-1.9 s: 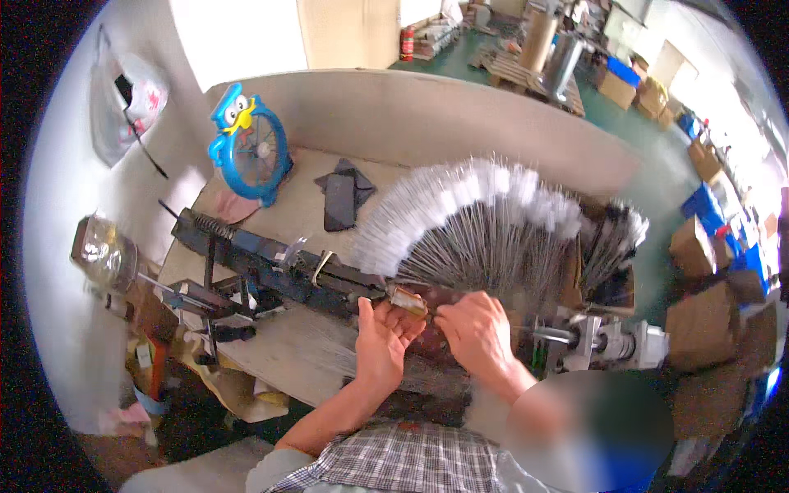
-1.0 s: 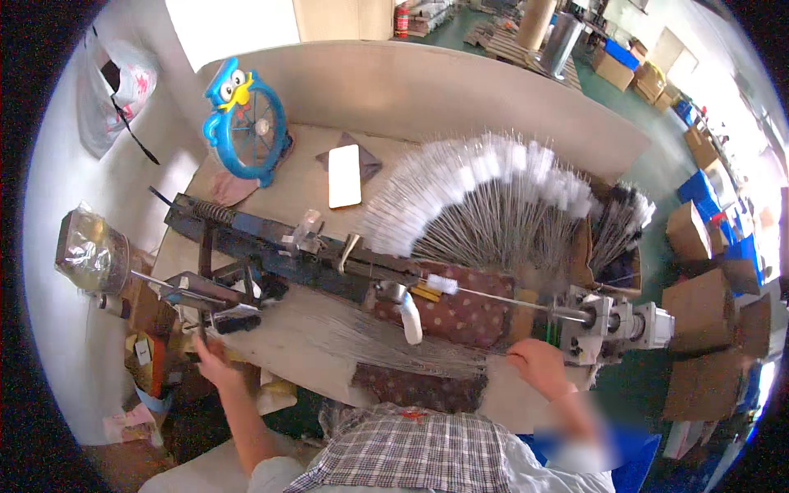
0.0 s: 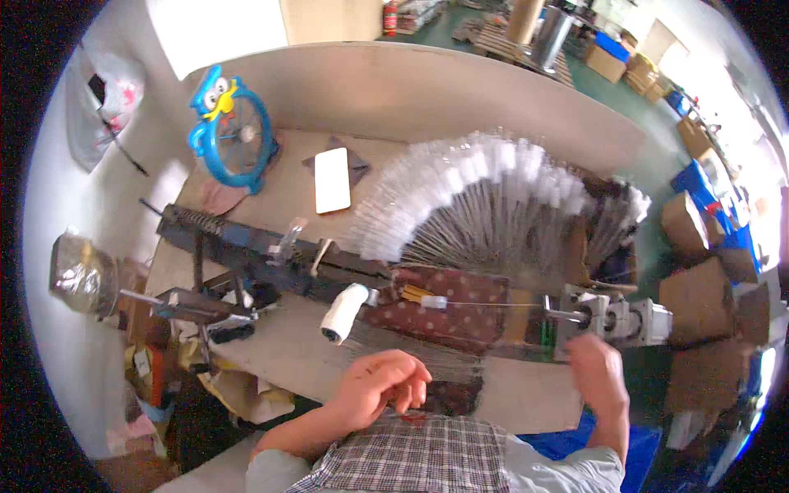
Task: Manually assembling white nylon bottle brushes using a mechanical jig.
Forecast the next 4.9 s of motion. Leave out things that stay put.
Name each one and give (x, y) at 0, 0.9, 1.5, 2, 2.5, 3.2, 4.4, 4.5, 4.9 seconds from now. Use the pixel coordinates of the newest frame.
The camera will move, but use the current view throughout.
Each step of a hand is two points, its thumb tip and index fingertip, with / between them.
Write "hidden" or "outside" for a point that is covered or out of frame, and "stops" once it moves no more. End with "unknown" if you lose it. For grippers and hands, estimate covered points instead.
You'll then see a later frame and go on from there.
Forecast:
white lever handle: (344, 312) (344, 312) (344, 312) (400, 322) (384, 309) (386, 316) stops
small brass bristle clip: (413, 295) hidden hidden hidden hidden (423, 296) (465, 287) (470, 291) (486, 298)
wire stem of white nylon brush: hidden (493, 278) (490, 303) (504, 302) (520, 308) stops
tuft of white nylon bristles: hidden hidden hidden hidden hidden hidden (437, 288) (443, 288) (471, 292)
left hand: (395, 350)/(421, 373) (487, 283)/(495, 264) (343, 308)/(359, 311) (397, 313)/(380, 323) (404, 320)/(393, 316) (246, 346)/(241, 341) (433, 297)/(443, 298) (438, 298)/(446, 297) (465, 301)/(472, 300)
right hand: (576, 359)/(572, 353) (530, 308)/(531, 305) (399, 285)/(398, 280) (409, 285)/(410, 280) (419, 297)/(412, 281) (429, 304)/(430, 290) (481, 295)/(479, 278) (483, 301)/(481, 285) (497, 302)/(496, 286)

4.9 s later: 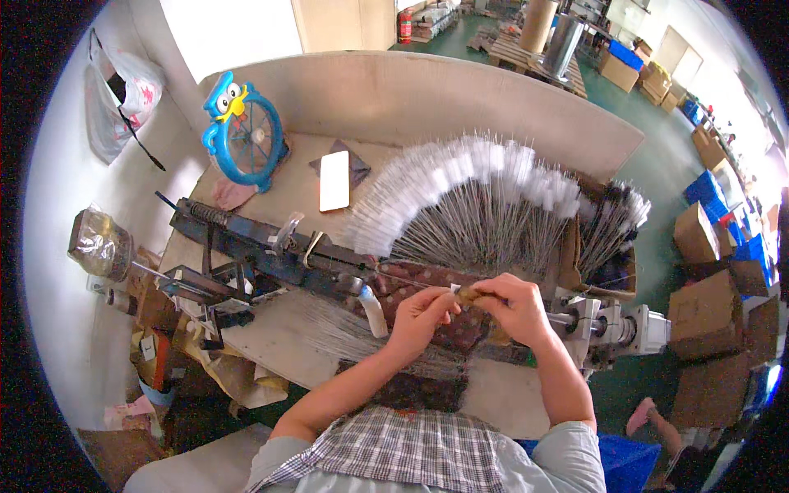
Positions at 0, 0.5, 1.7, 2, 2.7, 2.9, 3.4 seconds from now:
small brass bristle clip: (469, 296) (392, 270) stops
tuft of white nylon bristles: (455, 290) (399, 276) stops
left hand: (448, 298)/(456, 298) (394, 283)/(406, 287) (396, 286)/(399, 281) (387, 284)/(398, 282) (397, 285)/(399, 279) stops
right hand: (479, 300)/(479, 284) (410, 274)/(410, 265) (418, 293)/(414, 275) (409, 292)/(405, 274) (417, 293)/(415, 278) stops

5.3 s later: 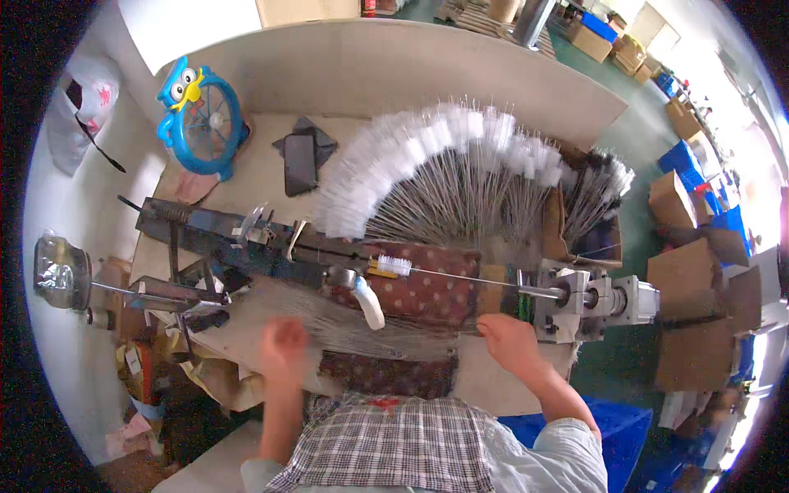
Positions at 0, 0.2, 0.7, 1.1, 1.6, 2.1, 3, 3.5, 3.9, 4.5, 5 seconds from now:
white lever handle: (369, 303) (371, 305) (298, 295) (298, 295) (298, 295) (298, 295) (351, 294) (357, 303) stops
small brass bristle clip: (381, 270) (381, 270) (381, 270) (381, 270) hidden hidden hidden (393, 288) (404, 300) (431, 290) (373, 256)
wire stem of white nylon brush: hidden hidden hidden hidden (446, 273) (454, 279) (485, 282) stops
tuft of white nylon bristles: hidden hidden hidden hidden hidden hidden hidden (234, 296) (242, 296) (411, 263) (373, 258)
left hand: (270, 327)/(279, 321) (374, 293)/(381, 293) (372, 342)/(388, 365) (499, 286)/(502, 277) (416, 293)/(421, 274) (305, 291)/(324, 296) (369, 306)/(357, 301) (227, 299)/(238, 303) (243, 302)/(249, 304) (410, 275)/(416, 273) (367, 268)/(378, 271)
right hand: (482, 331)/(479, 325) (485, 336)/(480, 327) (569, 317)/(565, 304) (537, 278)/(529, 267) (479, 285)/(477, 278) (358, 264)/(360, 259) (385, 276)/(378, 260) (396, 296)/(394, 282) (416, 303)/(407, 290) (453, 292)/(450, 279) (391, 259)/(392, 251)

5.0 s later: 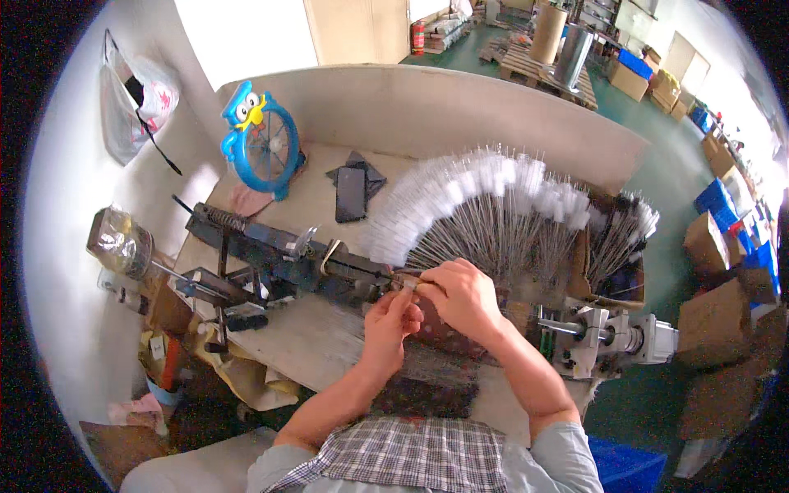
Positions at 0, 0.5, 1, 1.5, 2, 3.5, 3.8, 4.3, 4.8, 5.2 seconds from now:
white lever handle: (391, 321) (391, 321) (391, 321) (391, 321) (391, 321) (391, 321) (391, 321) (349, 303) stops
small brass bristle clip: (409, 283) (412, 288) (411, 281) (412, 288) (416, 288) (417, 302) (417, 302) (417, 302) (417, 302) hidden
wire stem of white nylon brush: (508, 313) (508, 313) (508, 313) (508, 313) (508, 313) (508, 313) (508, 313) (508, 313) (500, 241) hidden
thin metal wire stem: hidden hidden hidden hidden hidden hidden hidden hidden (566, 196) (480, 295)
tuft of white nylon bristles: (409, 285) (390, 287) (404, 285) (396, 288) (399, 287) (429, 295) (429, 295) (429, 295) (483, 223) hidden
left hand: (403, 293)/(412, 297) (390, 287)/(412, 286) (407, 291)/(413, 291) (401, 292)/(406, 293) (410, 293)/(412, 294) (189, 328)/(202, 329) (265, 336)/(275, 335) (338, 280)/(358, 294) (511, 335)/(512, 322) (483, 270)/(486, 267)
right hand: (425, 286)/(427, 279) (413, 295)/(417, 276) (430, 301)/(426, 286) (423, 302)/(418, 286) (423, 300)/(422, 280) (506, 364)/(503, 354) (517, 373)/(505, 358) (508, 372)/(505, 363) (558, 328)/(555, 305) (527, 317)/(525, 313)

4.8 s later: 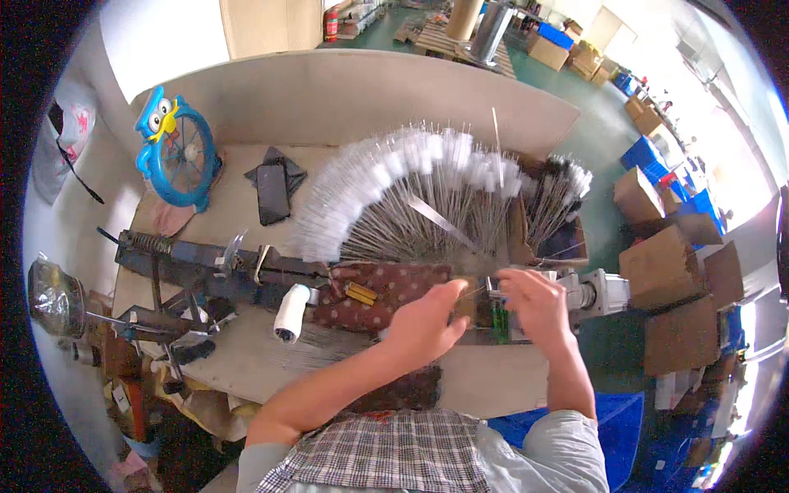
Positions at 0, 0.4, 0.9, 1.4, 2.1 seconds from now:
white lever handle: (291, 313) (291, 313) (291, 313) (341, 321) (333, 317)
thin metal wire stem: (499, 166) (424, 277) (440, 291) (432, 290) (411, 289)
left hand: (465, 313)/(463, 299) (422, 251)/(425, 248) (325, 334)/(327, 328) (344, 314)/(331, 325) (339, 326)/(323, 314)
right hand: (511, 298)/(504, 276) (477, 292)/(474, 289) (343, 288)/(344, 283) (337, 285)/(341, 281) (362, 313)/(358, 303)

